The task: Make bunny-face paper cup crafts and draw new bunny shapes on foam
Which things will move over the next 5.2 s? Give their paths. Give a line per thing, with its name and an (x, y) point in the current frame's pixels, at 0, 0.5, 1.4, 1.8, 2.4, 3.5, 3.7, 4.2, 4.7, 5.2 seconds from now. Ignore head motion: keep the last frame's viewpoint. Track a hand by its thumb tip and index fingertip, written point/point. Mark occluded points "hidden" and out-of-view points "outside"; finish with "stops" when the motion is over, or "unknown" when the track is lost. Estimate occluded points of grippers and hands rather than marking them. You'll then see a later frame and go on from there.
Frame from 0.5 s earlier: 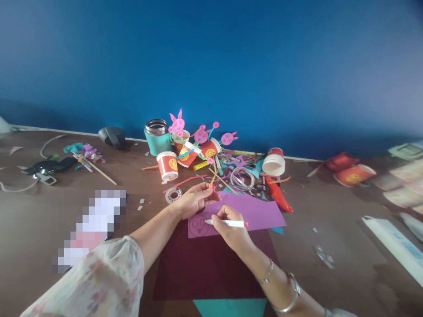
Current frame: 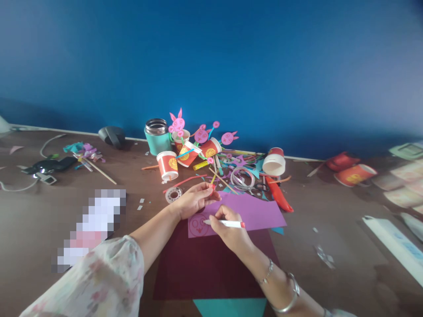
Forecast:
white marker pen with red end: (226, 224) (227, 223) (227, 223) (227, 223) (226, 223) (218, 227) stops
right hand: (210, 217)/(219, 224) (212, 216)/(220, 224) (212, 216)/(220, 224) (212, 217)/(220, 224) (212, 216)/(220, 224) (202, 221)/(209, 227) stops

